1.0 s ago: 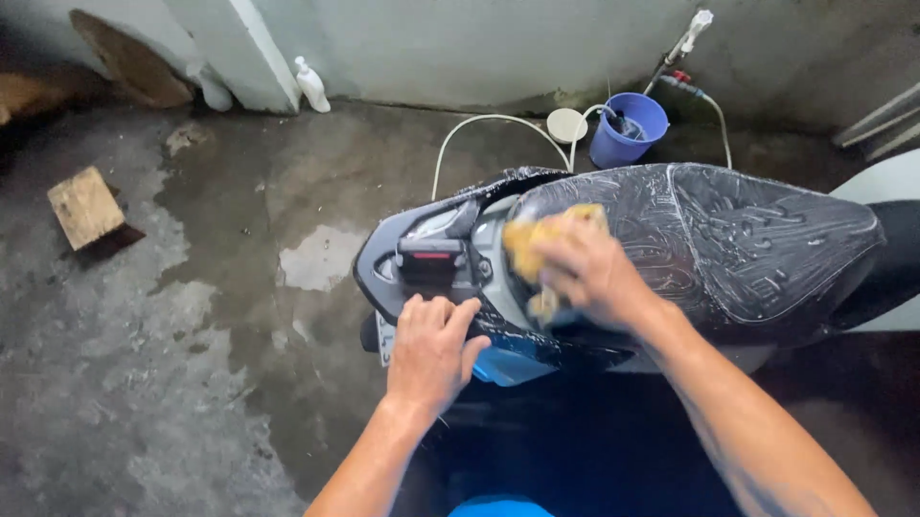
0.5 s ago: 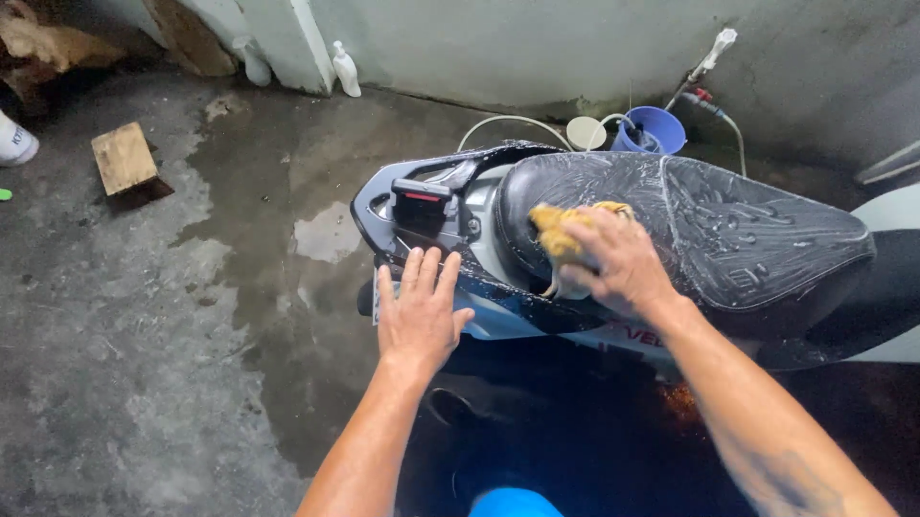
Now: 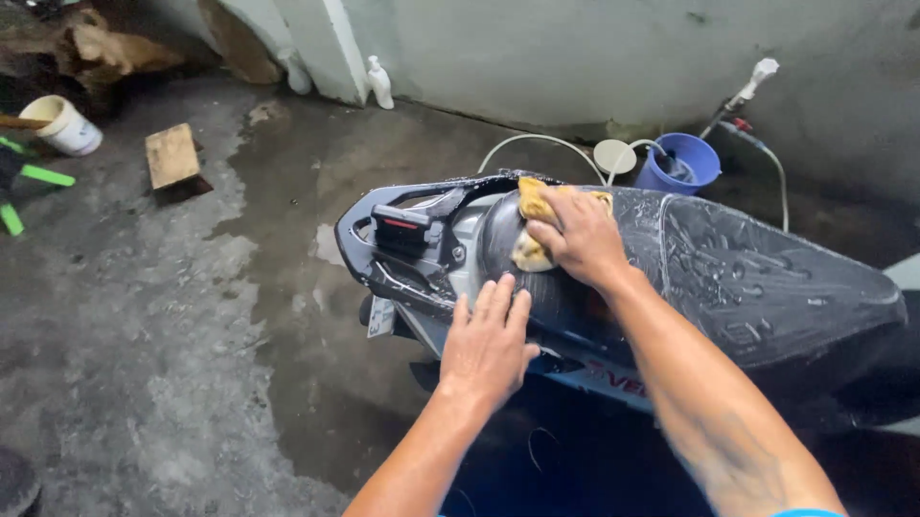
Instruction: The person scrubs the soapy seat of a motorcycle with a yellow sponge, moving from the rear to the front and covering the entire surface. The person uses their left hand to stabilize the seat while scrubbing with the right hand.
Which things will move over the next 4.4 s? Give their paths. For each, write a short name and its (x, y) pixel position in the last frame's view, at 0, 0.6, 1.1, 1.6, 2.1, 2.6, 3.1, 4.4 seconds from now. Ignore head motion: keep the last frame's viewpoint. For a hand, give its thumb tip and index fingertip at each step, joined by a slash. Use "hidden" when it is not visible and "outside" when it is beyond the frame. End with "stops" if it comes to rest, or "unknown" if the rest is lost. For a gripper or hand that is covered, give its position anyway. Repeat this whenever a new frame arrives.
yellow sponge cloth: (546, 220) (618, 242) (652, 203) (609, 198) (610, 224) (639, 191) (670, 210) (724, 257)
left hand: (534, 351)/(522, 290) (594, 317)/(542, 257) (613, 315)/(561, 253) (610, 317)/(560, 252) (651, 309)/(578, 246) (706, 313)/(623, 233) (715, 312)/(640, 231) (701, 319)/(634, 233)
right hand: (528, 228)/(539, 195) (618, 261)/(608, 224) (647, 217)/(650, 193) (596, 201)/(598, 184) (605, 225)/(606, 195) (636, 184)/(639, 173) (675, 222)/(651, 195) (712, 272)/(717, 243)

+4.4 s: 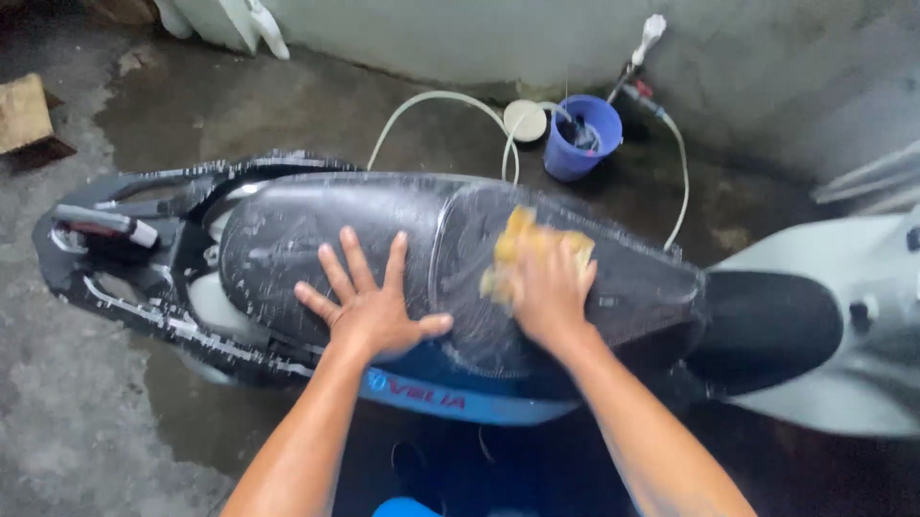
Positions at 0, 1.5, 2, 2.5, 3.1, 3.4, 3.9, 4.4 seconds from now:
yellow sponge cloth: (529, 254) (662, 267) (643, 251) (673, 266) (642, 376) (635, 371) (667, 264) (592, 236)
left hand: (454, 335)/(398, 238) (504, 333)/(426, 247) (616, 324)/(563, 259) (619, 325)/(563, 260) (616, 328)/(562, 261) (615, 327)/(561, 261) (622, 323)/(564, 259) (613, 324)/(558, 260)
right hand: (515, 271)/(525, 238) (664, 264)/(665, 242) (645, 244)/(638, 226) (679, 257)/(668, 246) (649, 369)/(637, 363) (651, 368)/(654, 365) (669, 256)/(670, 247) (587, 226)/(588, 207)

